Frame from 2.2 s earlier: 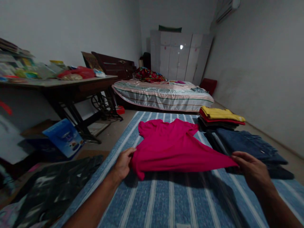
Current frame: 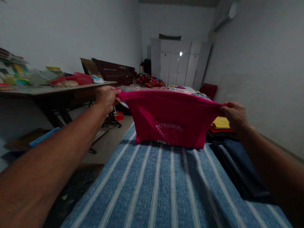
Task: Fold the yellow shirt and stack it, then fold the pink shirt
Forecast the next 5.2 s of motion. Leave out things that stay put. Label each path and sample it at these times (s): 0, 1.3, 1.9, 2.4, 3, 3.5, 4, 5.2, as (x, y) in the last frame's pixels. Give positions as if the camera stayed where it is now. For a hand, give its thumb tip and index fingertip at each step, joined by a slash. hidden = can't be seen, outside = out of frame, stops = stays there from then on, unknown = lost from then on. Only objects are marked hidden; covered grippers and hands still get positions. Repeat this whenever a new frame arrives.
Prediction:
pink T-shirt: (170, 118) (165, 170) (170, 182) (172, 188) (172, 183) (171, 179) stops
left hand: (122, 90)/(119, 93) (80, 188)/(76, 189) unknown
right hand: (218, 109)/(219, 108) (257, 220)/(254, 219) outside outside outside outside outside outside

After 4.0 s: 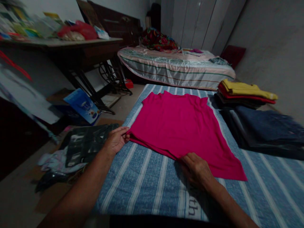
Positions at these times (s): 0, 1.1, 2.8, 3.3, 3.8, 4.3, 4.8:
pink T-shirt: (179, 127) (179, 127) (177, 133) (176, 133) (174, 131) (169, 128) (169, 128)
left hand: (131, 129)/(128, 129) (130, 130)/(127, 129) (118, 152)/(115, 151) (117, 151)/(113, 149) unknown
right hand: (185, 164)/(182, 164) (182, 163)/(178, 161) (182, 171)/(175, 170) (179, 174)/(176, 178) (176, 175)/(175, 177) (176, 174)/(177, 175) (234, 156)/(232, 157)

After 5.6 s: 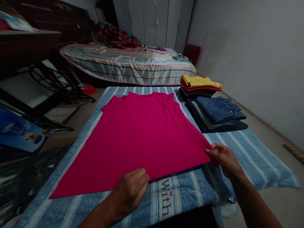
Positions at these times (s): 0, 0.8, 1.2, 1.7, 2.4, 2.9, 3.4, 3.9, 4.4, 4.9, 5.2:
pink T-shirt: (137, 136) (135, 136) (138, 133) (138, 123) (137, 116) (137, 111) (134, 109) (134, 109) (140, 120) stops
left hand: (145, 180)/(145, 189) (153, 168)/(161, 159) (155, 174)/(161, 163) (159, 122)/(158, 118) (159, 113)/(158, 110) (160, 113)/(159, 110) (161, 115)/(158, 110) (139, 108)/(139, 108) (102, 114)/(99, 119) (99, 115)/(95, 115) (96, 114)/(92, 112)
right hand: (203, 149)/(210, 151) (200, 156)/(200, 155) (200, 158)/(201, 158) (181, 110)/(180, 113) (174, 105)/(174, 106) (180, 104)/(179, 105) (170, 108)/(169, 106) (167, 114)/(170, 111) stops

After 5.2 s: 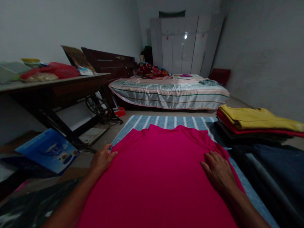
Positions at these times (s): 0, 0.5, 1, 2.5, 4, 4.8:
pink T-shirt: (161, 174) (162, 173) (163, 170) (165, 164) (170, 164) (167, 164)
left hand: (115, 151)/(112, 147) (127, 136)/(126, 134) (140, 132)/(139, 132) (152, 127)/(153, 127) (154, 128)/(158, 127) (152, 126)/(151, 123)

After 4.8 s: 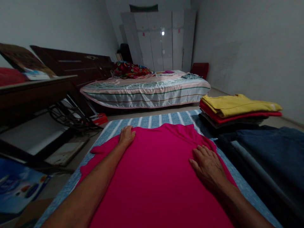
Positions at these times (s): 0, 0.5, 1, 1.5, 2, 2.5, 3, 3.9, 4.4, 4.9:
left hand: (134, 132)/(134, 128) (135, 133)/(132, 133) (132, 146)/(135, 147) (134, 140)/(137, 139) (134, 130)/(132, 131) (133, 128)/(130, 129) (148, 131)/(148, 133) (152, 131)/(152, 131) (148, 127)/(149, 129) (116, 126)/(118, 125)

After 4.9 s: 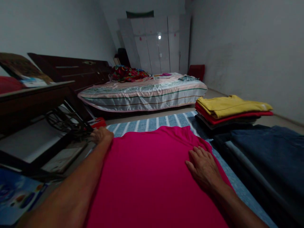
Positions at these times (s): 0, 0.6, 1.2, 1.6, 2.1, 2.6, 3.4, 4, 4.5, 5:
pink T-shirt: (149, 176) (150, 175) (151, 173) (151, 171) (152, 171) (152, 171) (148, 175) (145, 177) (144, 176) (146, 173)
left hand: (113, 131)/(115, 129) (164, 131)/(167, 130) (166, 126)/(167, 126) (164, 124)/(166, 125) (170, 128)/(172, 128) (170, 134)/(169, 131) (172, 135)/(170, 131) (173, 136)/(171, 131) (176, 136)/(172, 130) (179, 132)/(175, 129)
right hand: (188, 160)/(189, 154) (188, 160)/(189, 153) (188, 160)/(189, 153) (188, 159)/(189, 152) (187, 159)/(188, 152) (188, 159)/(188, 152) (190, 135)/(189, 136) (186, 126)/(187, 127) (189, 125)/(190, 128) (193, 130)/(191, 131)

